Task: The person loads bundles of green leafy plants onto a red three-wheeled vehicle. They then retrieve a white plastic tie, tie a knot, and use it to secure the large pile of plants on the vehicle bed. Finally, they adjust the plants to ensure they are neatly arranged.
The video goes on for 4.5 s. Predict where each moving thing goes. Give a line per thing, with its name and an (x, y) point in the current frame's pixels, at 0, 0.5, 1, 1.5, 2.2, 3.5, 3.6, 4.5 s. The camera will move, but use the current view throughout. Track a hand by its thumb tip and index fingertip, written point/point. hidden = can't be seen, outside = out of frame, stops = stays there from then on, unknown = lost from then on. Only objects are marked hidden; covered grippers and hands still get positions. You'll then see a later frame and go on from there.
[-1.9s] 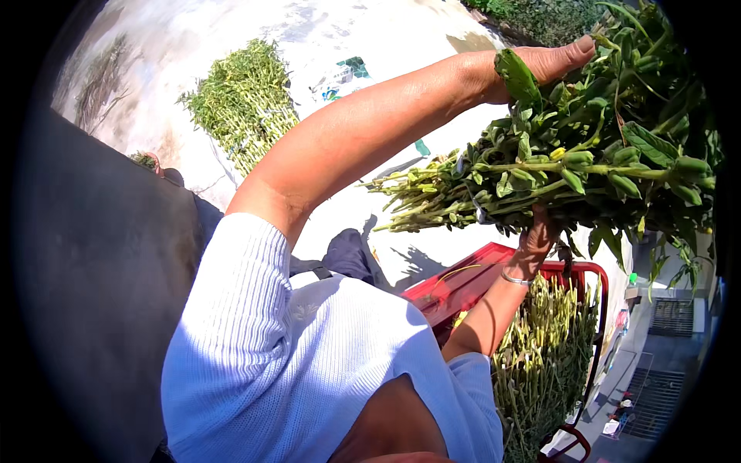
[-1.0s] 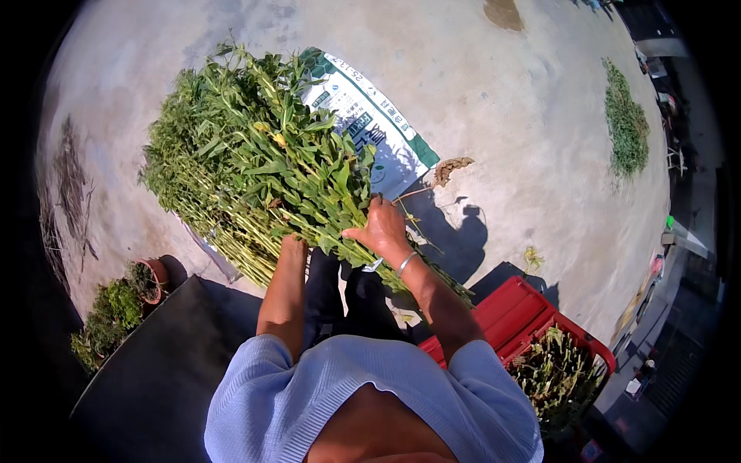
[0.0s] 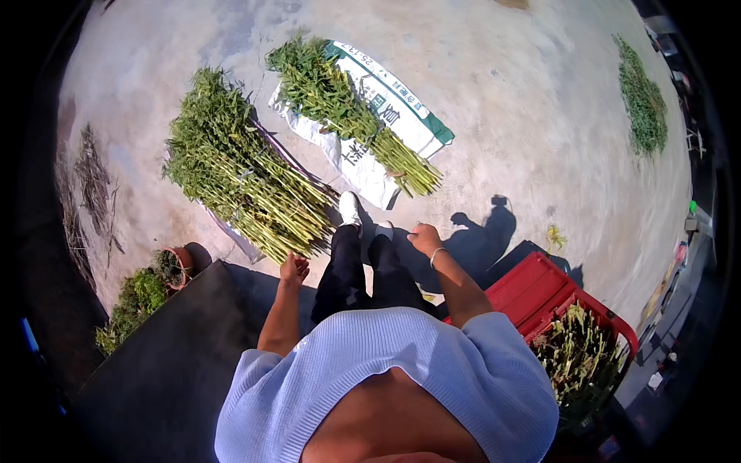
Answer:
left hand: (288, 251)/(298, 257) (321, 246)/(320, 253) (335, 309)/(328, 312) (318, 323)/(314, 320) (343, 301)/(337, 277) (342, 284)/(336, 272) (339, 285)/(332, 275) (336, 240)/(330, 243)
right hand: (407, 237)/(414, 234) (430, 318)/(433, 317) (374, 380)/(374, 378) (365, 374)/(365, 373) (392, 210)/(391, 201) (487, 132)/(483, 150) (507, 134)/(501, 153) (325, 367)/(324, 367)

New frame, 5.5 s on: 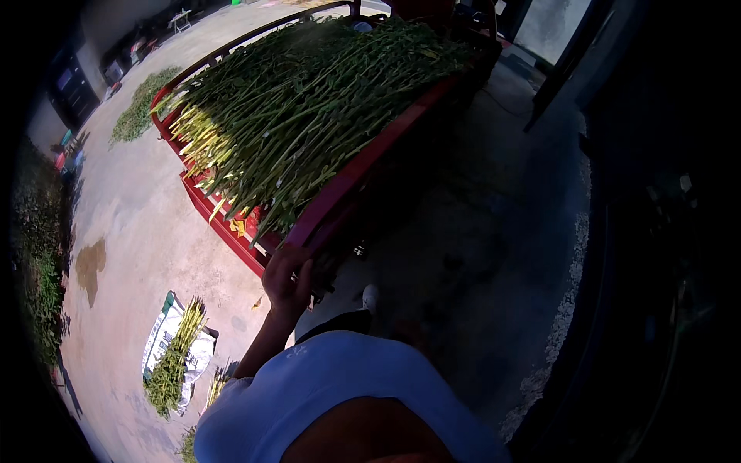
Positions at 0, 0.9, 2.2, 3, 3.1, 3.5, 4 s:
left hand: (309, 260)/(306, 257) (361, 145)/(358, 143) (482, 60)/(480, 55) (476, 48)/(475, 48) (489, 45)/(487, 45) (492, 53)/(487, 52) (489, 56)/(486, 56)
right hand: (398, 325)/(397, 324) (452, 231)/(453, 235) (521, 152)/(522, 155) (484, 37)/(484, 38) (473, 39)/(472, 39) (450, 45)/(449, 45) (445, 42)/(446, 42)

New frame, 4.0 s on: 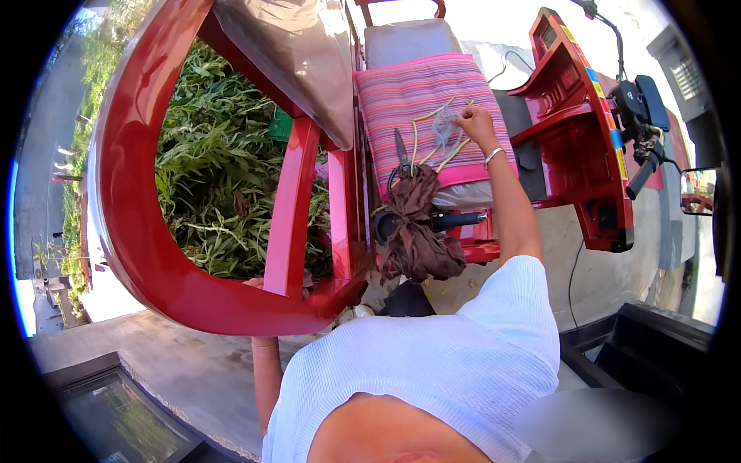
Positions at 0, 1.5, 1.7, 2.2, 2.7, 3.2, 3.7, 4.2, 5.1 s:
white plastic tie strip: (447, 126) (473, 162) (479, 170) (457, 336) (342, 409) (284, 369) (277, 383) (213, 377) (273, 371)
left hand: (275, 292)/(264, 284) (275, 290)/(263, 280) (269, 298)/(258, 286) (243, 330)/(234, 323) (324, 369)/(332, 362) (208, 326)/(219, 341) (203, 345)/(228, 357) (165, 372)/(184, 375) (212, 350)/(230, 359)
right hand: (454, 119)/(462, 119) (468, 143)/(472, 142) (476, 145)/(480, 143) (498, 266)/(497, 263) (366, 367)/(356, 363) (401, 322)/(396, 319) (286, 383)/(280, 369) (360, 336)/(370, 342) (298, 370)/(314, 374)

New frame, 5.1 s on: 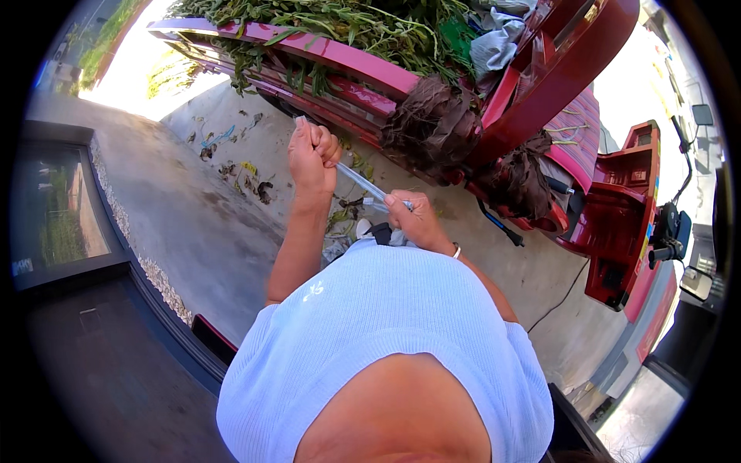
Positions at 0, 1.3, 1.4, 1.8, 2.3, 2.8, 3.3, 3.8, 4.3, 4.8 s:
white plastic tie strip: (361, 183) (381, 190) (372, 192) (358, 209) (337, 181) (328, 212) (339, 203) (328, 197) (350, 204) (357, 199)
left hand: (296, 117)/(311, 140) (372, 212)/(367, 209) (354, 200)/(351, 207) (325, 207)/(319, 216) (274, 175)/(272, 194) (342, 181)/(338, 200) (333, 193)/(328, 204) (311, 177)/(341, 187) (346, 183)/(370, 191) (343, 180)/(367, 172)
right hand: (385, 201)/(393, 219) (412, 138)/(378, 142) (415, 139)/(385, 149) (395, 196)/(406, 210) (488, 221)/(493, 233) (367, 215)/(366, 180) (356, 205)/(358, 201) (377, 172)/(379, 174) (357, 205)/(351, 194) (363, 189)/(363, 190)

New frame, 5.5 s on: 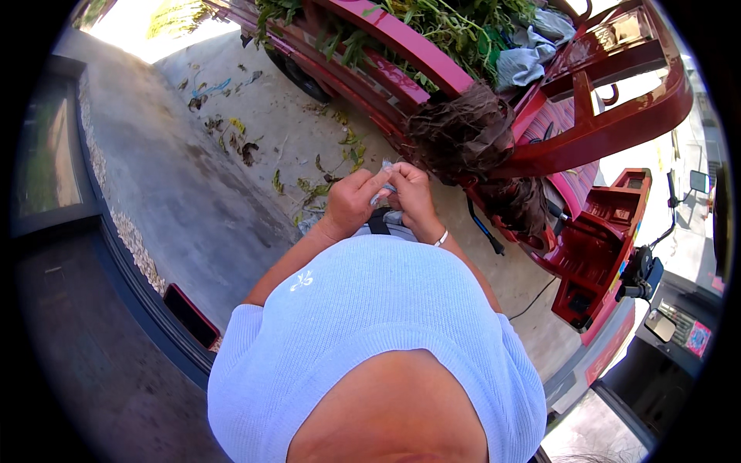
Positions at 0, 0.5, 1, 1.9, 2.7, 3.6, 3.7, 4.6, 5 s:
white plastic tie strip: (383, 185) (373, 185) (370, 176) (366, 185) (379, 180) (356, 173) (353, 173) (230, 119) (201, 92)
left hand: (386, 190)/(388, 171) (365, 169)/(369, 181) (364, 166)/(352, 168) (377, 182)/(379, 174) (370, 180)/(369, 179) (347, 171)/(343, 167) (343, 169)/(340, 166) (224, 133)/(216, 137) (205, 92)/(208, 92)
right hand: (389, 167)/(386, 177) (374, 186)/(371, 169) (383, 167)/(381, 172) (380, 174)/(379, 179) (386, 180)/(388, 178) (357, 178)/(361, 178) (354, 176)/(358, 176) (241, 108)/(243, 108) (202, 87)/(201, 84)

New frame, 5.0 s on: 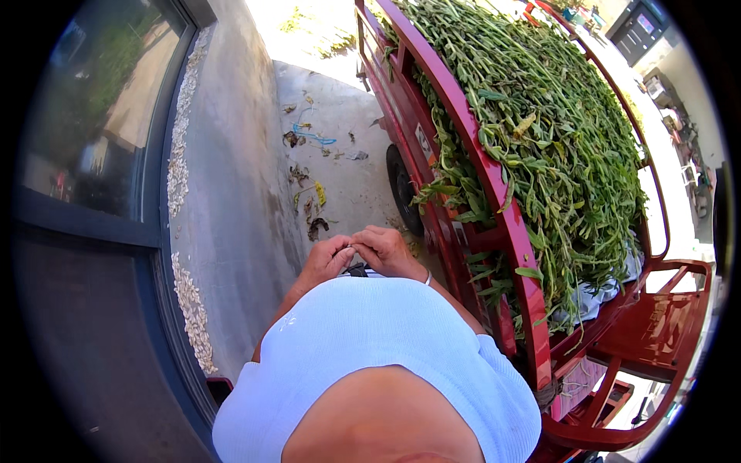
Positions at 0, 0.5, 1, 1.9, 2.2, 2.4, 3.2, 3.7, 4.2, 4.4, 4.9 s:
white plastic tie strip: (351, 250) (349, 165) (300, 89) (278, 29) (314, 36) (333, 50) (366, 236) (397, 332) (458, 412) (472, 431) (470, 436)
left hand: (356, 253)/(355, 249) (334, 180)/(327, 190) (268, 93)/(271, 98) (279, 24)/(283, 26) (312, 33)/(315, 38) (323, 50)/(329, 54) (381, 239)/(373, 241) (436, 325)/(413, 312) (490, 398)/(474, 393) (494, 412)/(480, 410) (485, 414)/(471, 417)
right hand: (355, 248)/(356, 243) (363, 135)/(361, 151) (334, 66)/(332, 77) (302, 33)/(304, 31) (322, 32)/(321, 35) (342, 47)/(339, 53) (370, 242)/(386, 234) (385, 337)/(382, 346) (445, 424)/(438, 428) (471, 445)/(458, 444) (468, 450)/(456, 452)

